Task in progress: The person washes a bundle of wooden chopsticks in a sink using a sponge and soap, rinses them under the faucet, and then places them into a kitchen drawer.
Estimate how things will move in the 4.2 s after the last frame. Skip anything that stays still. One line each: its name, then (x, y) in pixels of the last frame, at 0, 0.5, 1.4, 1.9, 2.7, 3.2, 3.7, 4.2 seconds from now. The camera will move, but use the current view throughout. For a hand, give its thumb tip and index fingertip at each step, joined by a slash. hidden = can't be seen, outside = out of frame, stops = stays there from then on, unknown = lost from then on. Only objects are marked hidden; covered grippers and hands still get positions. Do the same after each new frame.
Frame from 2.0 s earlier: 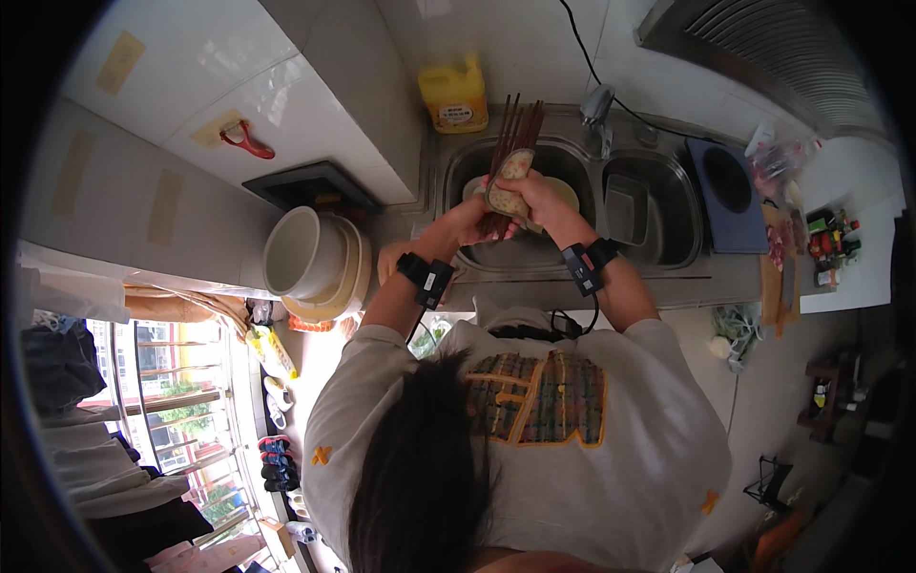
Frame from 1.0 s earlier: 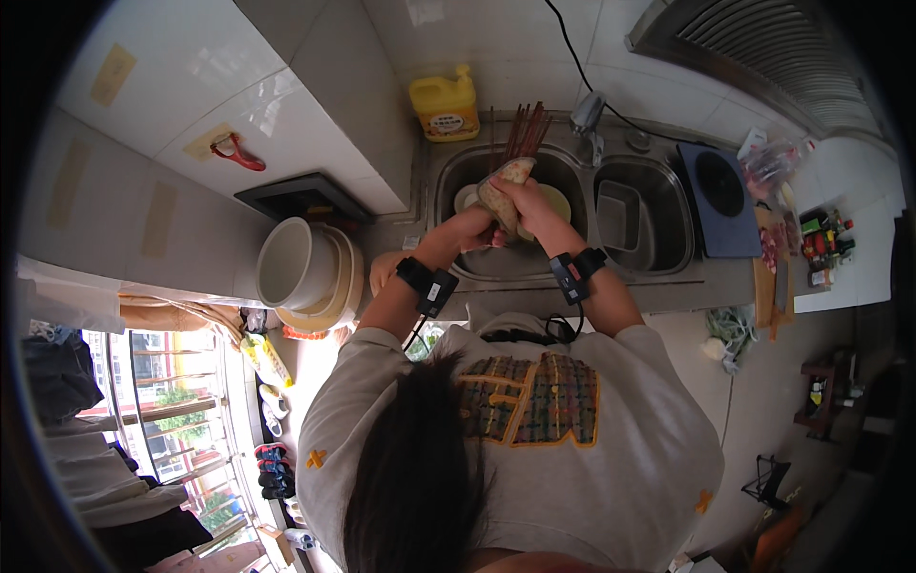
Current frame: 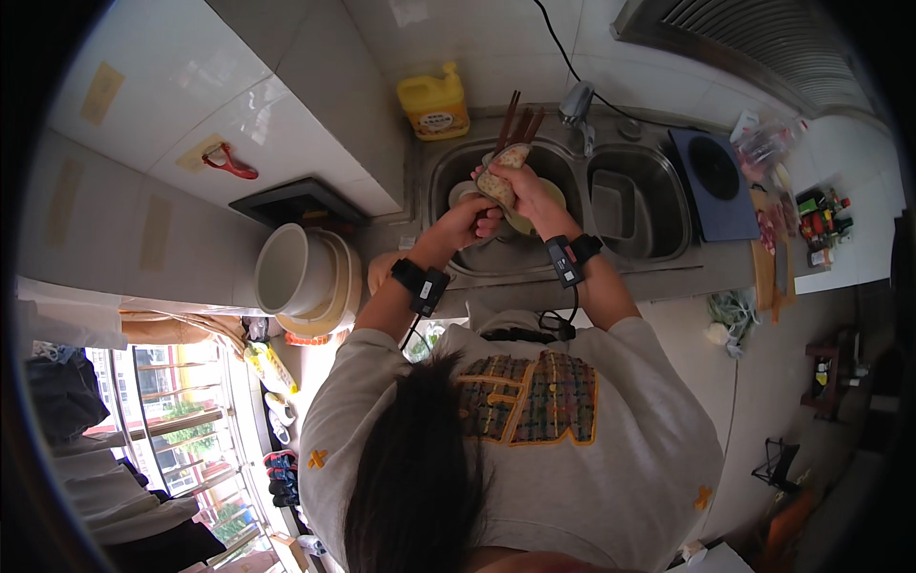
bundle of wooden chopsticks: (502, 160) (511, 189) (514, 203) (511, 190) (502, 214) (533, 184) (527, 196) (510, 222)
beige patterned sponge: (501, 178) (538, 158) (553, 161) (529, 160) (515, 182) (525, 194) (520, 199) (510, 226)
left hand: (496, 202)/(494, 204) (490, 206)/(494, 213) (505, 227)/(494, 234) (510, 210)/(494, 211) (509, 228)/(498, 231) (524, 211)/(522, 220) (523, 228)/(521, 232) (514, 249)/(512, 253)
right hand: (496, 161)/(487, 164) (543, 139)/(538, 140) (565, 146)/(560, 146) (542, 141)/(535, 142) (527, 163)/(518, 170) (531, 177)/(518, 181) (523, 184)/(516, 188) (501, 218)/(501, 223)

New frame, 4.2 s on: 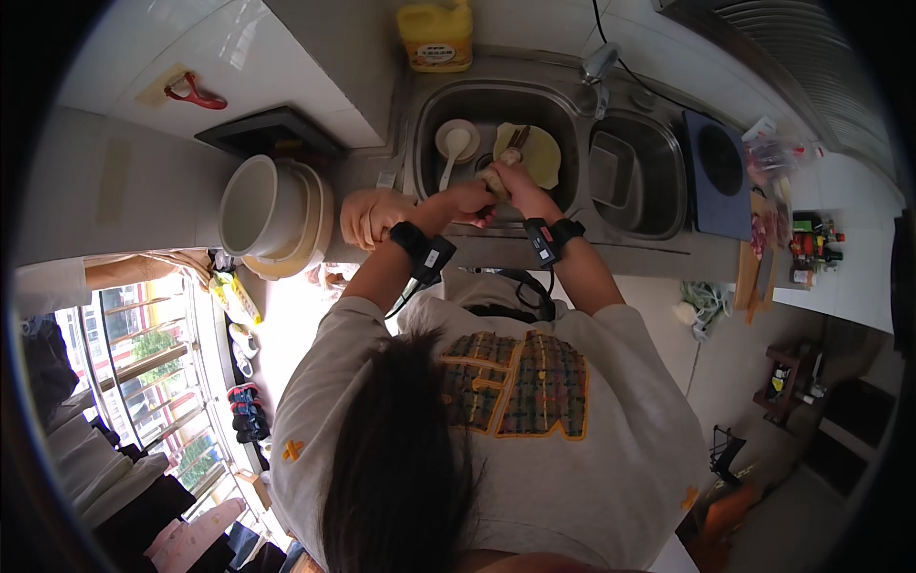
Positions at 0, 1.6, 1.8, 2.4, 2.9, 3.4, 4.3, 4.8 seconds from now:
bundle of wooden chopsticks: (501, 172) (506, 195) (514, 188) (523, 191) (539, 194) (525, 189) (503, 171) (514, 161)
beige patterned sponge: (498, 173) (535, 172) (519, 175) (537, 172) (553, 178) (581, 167) (598, 164) (588, 177)
left hand: (501, 201)/(498, 205) (501, 207)/(491, 209) (511, 200)/(500, 201) (516, 201)/(507, 204) (522, 209)/(515, 212) (507, 212)/(494, 210) (500, 204)/(490, 211) (511, 197)/(502, 202)
right hand: (491, 164)/(489, 169) (538, 165)/(530, 161) (529, 167)/(521, 164) (554, 164)/(543, 163) (573, 171)/(560, 169) (601, 160)/(587, 154) (602, 149)/(593, 149) (592, 180)/(589, 173)

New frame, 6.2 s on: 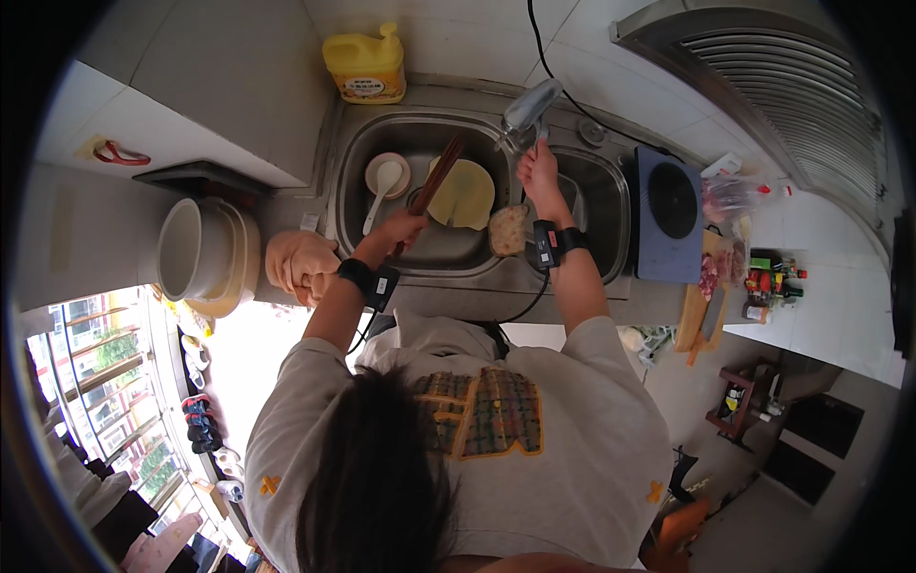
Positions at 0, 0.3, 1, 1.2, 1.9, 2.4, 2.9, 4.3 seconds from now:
bundle of wooden chopsticks: (432, 188) (431, 186) (426, 189) (427, 188) (425, 195) (431, 193) (436, 196) (474, 190)
left hand: (428, 223)/(419, 227) (427, 223)/(417, 226) (424, 226)/(416, 230) (424, 229)/(416, 233) (421, 235)/(412, 236) (432, 231)/(424, 234) (434, 231)/(427, 238) (474, 220)/(468, 217)
right hand: (543, 138)/(534, 158) (513, 158)/(511, 163) (488, 142)/(491, 148) (478, 144)/(480, 149) (481, 132)/(482, 137) (473, 130)/(475, 139) (475, 142)/(480, 148) (474, 166)/(475, 168)

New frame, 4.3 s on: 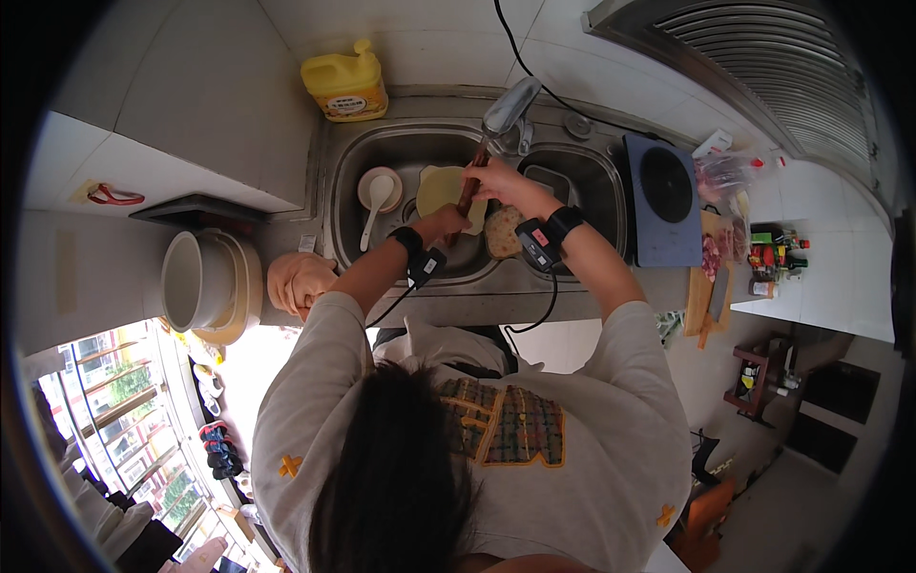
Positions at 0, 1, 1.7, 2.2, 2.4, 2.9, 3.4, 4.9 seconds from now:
bundle of wooden chopsticks: (467, 196) (468, 171) (474, 173) (472, 173) (476, 170) (472, 167) (472, 191) (472, 191)
left hand: (470, 226)/(464, 224) (484, 180)/(482, 168) (487, 172)/(487, 175) (493, 147)/(487, 145) (496, 153)/(490, 148) (493, 155)/(485, 144) (490, 162)/(486, 154) (483, 186)/(479, 178)
right hand: (464, 172)/(465, 175) (466, 166)/(467, 162) (458, 157)/(468, 155) (490, 148)/(470, 148) (489, 153)/(470, 148) (481, 155)/(463, 148) (480, 160)/(462, 154) (484, 176)/(468, 175)

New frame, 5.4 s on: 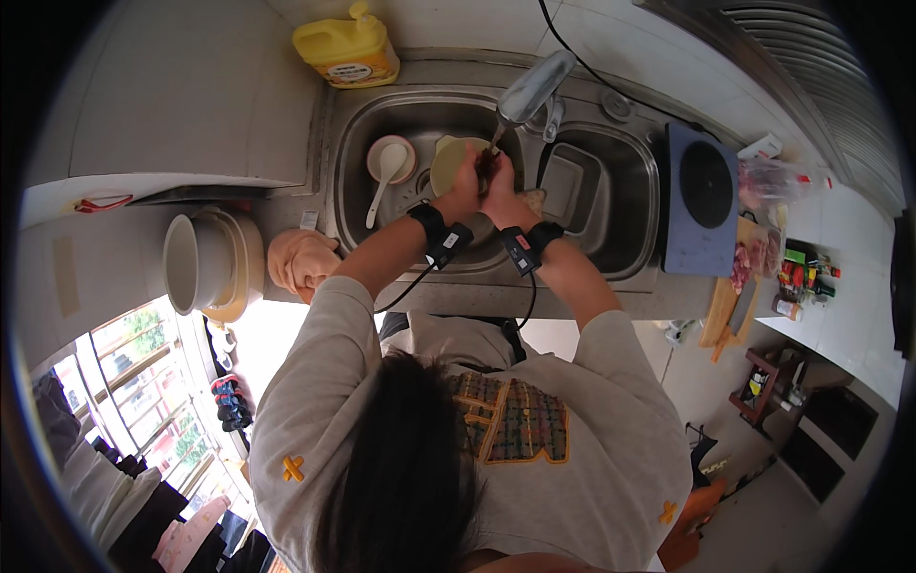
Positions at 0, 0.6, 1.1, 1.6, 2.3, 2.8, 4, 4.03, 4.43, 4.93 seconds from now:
bundle of wooden chopsticks: (485, 169) (485, 174) (497, 154) (491, 147) (500, 148) (497, 148) (497, 150) (501, 149) (493, 155) (491, 160)
left hand: (475, 145)/(496, 154) (480, 160)/(489, 163) (483, 141)/(495, 146) (484, 123)/(492, 133) (499, 125)/(513, 134) (496, 132)/(512, 139) (492, 130)/(511, 139) (494, 132)/(512, 141) (488, 132)/(506, 137) (487, 136)/(499, 145)
right hand: (496, 154)/(479, 152) (480, 178)/(479, 164) (485, 151)/(482, 149) (500, 133)/(482, 129) (505, 127)/(480, 131) (503, 129)/(479, 132) (507, 130)/(489, 130) (509, 131)/(492, 130) (505, 133)/(483, 133) (494, 164)/(492, 136)

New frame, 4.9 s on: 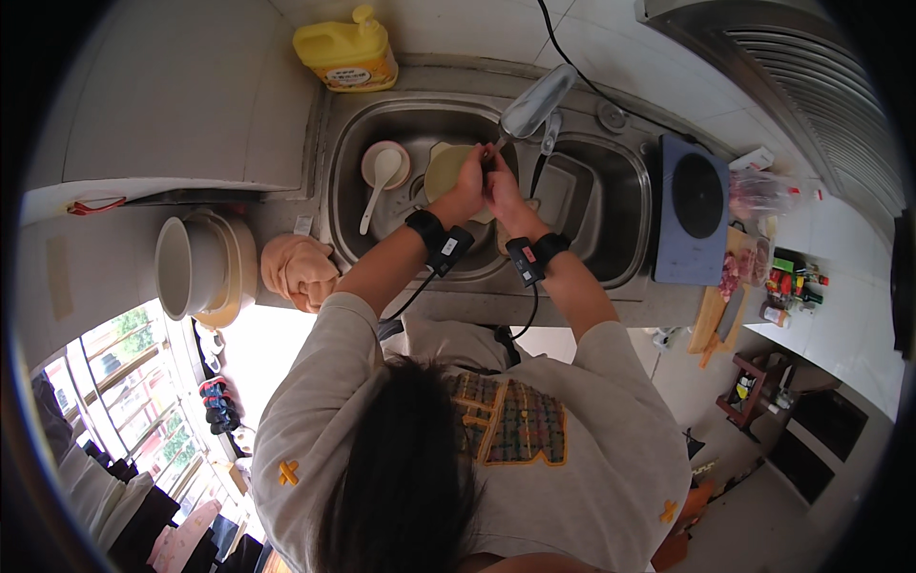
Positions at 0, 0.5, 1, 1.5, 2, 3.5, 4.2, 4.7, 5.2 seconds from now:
bundle of wooden chopsticks: (485, 169) (480, 171) (486, 168) (494, 158) (487, 152) (525, 146) (498, 146) (466, 173) (422, 167)
left hand: (482, 145)/(494, 154) (466, 142)/(482, 151) (482, 169)/(485, 165) (488, 179)/(486, 165) (489, 168)/(482, 159) (473, 136)/(480, 140) (461, 172)/(455, 157) (430, 205)/(421, 195) (427, 201)/(415, 205)
right hand: (488, 172)/(487, 144) (473, 178)/(475, 156) (484, 153)/(484, 153) (517, 129)/(519, 139) (501, 123)/(502, 135) (529, 135)/(523, 136) (492, 137)/(484, 140) (542, 136)/(533, 140) (540, 140)/(526, 150)

